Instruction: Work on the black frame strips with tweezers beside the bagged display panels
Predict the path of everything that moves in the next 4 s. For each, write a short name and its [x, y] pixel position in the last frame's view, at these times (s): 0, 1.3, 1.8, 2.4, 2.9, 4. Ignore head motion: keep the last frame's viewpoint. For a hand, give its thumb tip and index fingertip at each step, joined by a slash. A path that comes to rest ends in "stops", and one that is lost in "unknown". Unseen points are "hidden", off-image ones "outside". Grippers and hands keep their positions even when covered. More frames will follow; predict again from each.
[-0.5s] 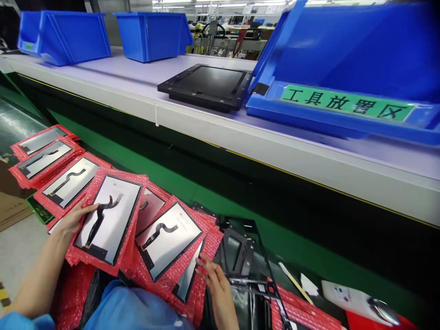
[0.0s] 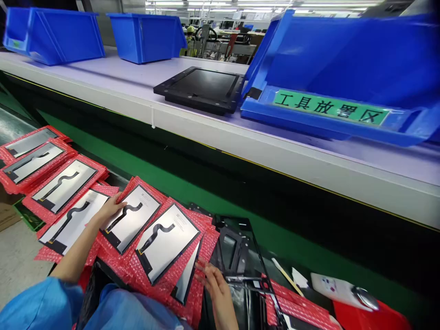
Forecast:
display panel on red bubble bag: hidden [131, 221] [131, 221] [130, 214] [117, 189] [130, 222]
right hand: [208, 268]/[203, 267] [223, 256]/[220, 258] [202, 253]/[201, 253] stops

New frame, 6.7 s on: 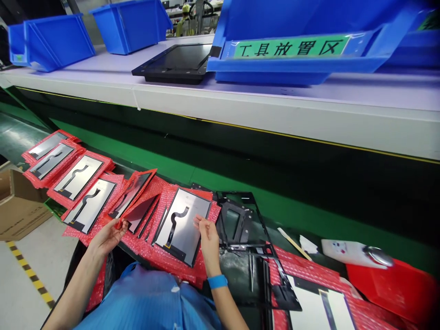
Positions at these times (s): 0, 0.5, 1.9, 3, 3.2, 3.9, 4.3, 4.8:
display panel on red bubble bag: [132, 193] [134, 202] [135, 203] hidden hidden hidden hidden hidden
display panel on red bubble bag: [182, 225] [182, 225] [182, 226] [136, 200] stops
left hand: [120, 220]/[122, 217] [137, 230]/[135, 231] [169, 216]/[167, 216] [127, 189]/[125, 186] [147, 206]/[150, 201] [165, 211]/[163, 211] [161, 209]/[164, 212] [168, 210]/[165, 207]
right hand: [203, 221]/[200, 222] [204, 221]/[201, 223] [204, 226]/[203, 230] [209, 230]/[209, 235] [200, 227]/[200, 231] [198, 227]/[198, 230] [202, 232]/[201, 237] [207, 235]/[205, 237]

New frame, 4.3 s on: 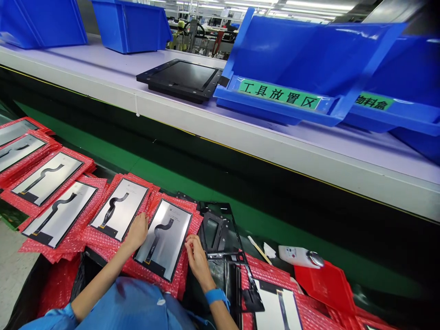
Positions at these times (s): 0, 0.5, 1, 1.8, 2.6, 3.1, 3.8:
display panel on red bubble bag: [163, 239] [164, 238] [113, 208] [117, 207] [117, 207] hidden hidden
display panel on red bubble bag: hidden hidden [160, 239] [160, 239] [147, 233] [115, 207] [117, 208]
left hand: [147, 218]/[149, 221] [155, 220]/[152, 216] [107, 195]/[104, 189] unknown
right hand: [188, 243]/[186, 247] [192, 246]/[190, 247] [185, 242]/[185, 245] [180, 244]/[178, 246] [204, 249]/[202, 252] [182, 240]/[180, 245] [182, 241]/[180, 243]

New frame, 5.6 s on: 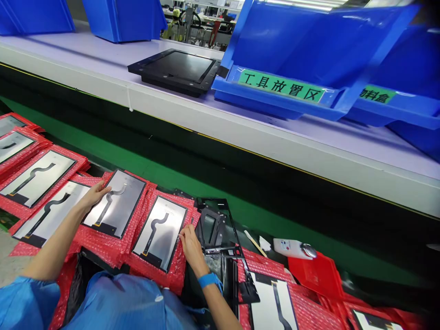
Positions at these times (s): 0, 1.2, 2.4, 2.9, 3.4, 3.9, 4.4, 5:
display panel on red bubble bag: [160, 232] [160, 232] [160, 232] [160, 232] [159, 235] [156, 235] [107, 204] [110, 207]
left hand: [115, 187]/[112, 184] [155, 213]/[151, 208] [152, 213]/[150, 212] [152, 213]/[150, 212] [152, 214]/[149, 212] [154, 218]/[151, 209] [103, 185]/[100, 182] [148, 223]/[149, 213]
right hand: [182, 234]/[180, 236] [182, 234]/[180, 233] [183, 234]/[182, 235] [182, 234]/[180, 235] [182, 235]/[180, 238] [202, 242]/[199, 242] [182, 239]/[181, 242] [181, 238]/[178, 239]

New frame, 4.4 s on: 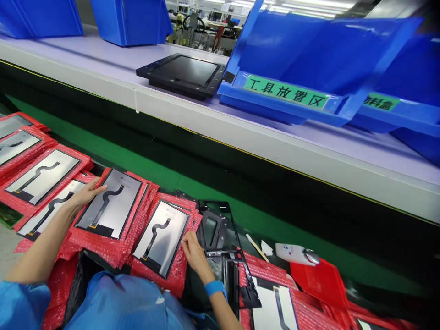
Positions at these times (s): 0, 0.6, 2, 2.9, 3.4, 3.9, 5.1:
display panel on red bubble bag: [161, 238] [161, 238] [110, 205] [110, 202] [110, 202] hidden hidden
display panel on red bubble bag: hidden hidden [165, 236] [167, 236] [141, 230] hidden [111, 205]
left hand: [106, 185]/[104, 182] [150, 224]/[151, 214] [108, 188]/[103, 182] [160, 222]/[154, 214] [138, 210]/[137, 203] unknown
right hand: [183, 240]/[183, 243] [182, 240]/[179, 241] [188, 235]/[187, 238] [187, 237]/[186, 240] [201, 245]/[199, 247] [188, 235]/[186, 236] [190, 239]/[188, 241]

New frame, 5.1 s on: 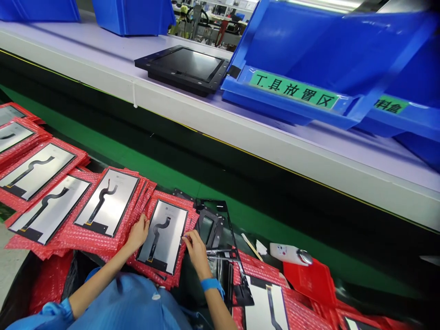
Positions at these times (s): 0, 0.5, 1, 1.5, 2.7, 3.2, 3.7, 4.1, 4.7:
display panel on red bubble bag: [162, 236] [162, 236] [163, 234] hidden [107, 208] [107, 208] hidden hidden hidden
display panel on red bubble bag: hidden hidden hidden [163, 239] [163, 239] [142, 228] [120, 215] [103, 206] [103, 206]
left hand: [148, 220]/[149, 221] [151, 219]/[150, 221] [160, 223]/[157, 218] unknown
right hand: [186, 237]/[185, 239] [185, 235]/[183, 237] [200, 245]/[198, 246] [189, 242]/[188, 244] [183, 247]/[182, 250] [203, 251]/[202, 250] [184, 242]/[184, 245] [183, 241]/[182, 240] [186, 246]/[185, 248]

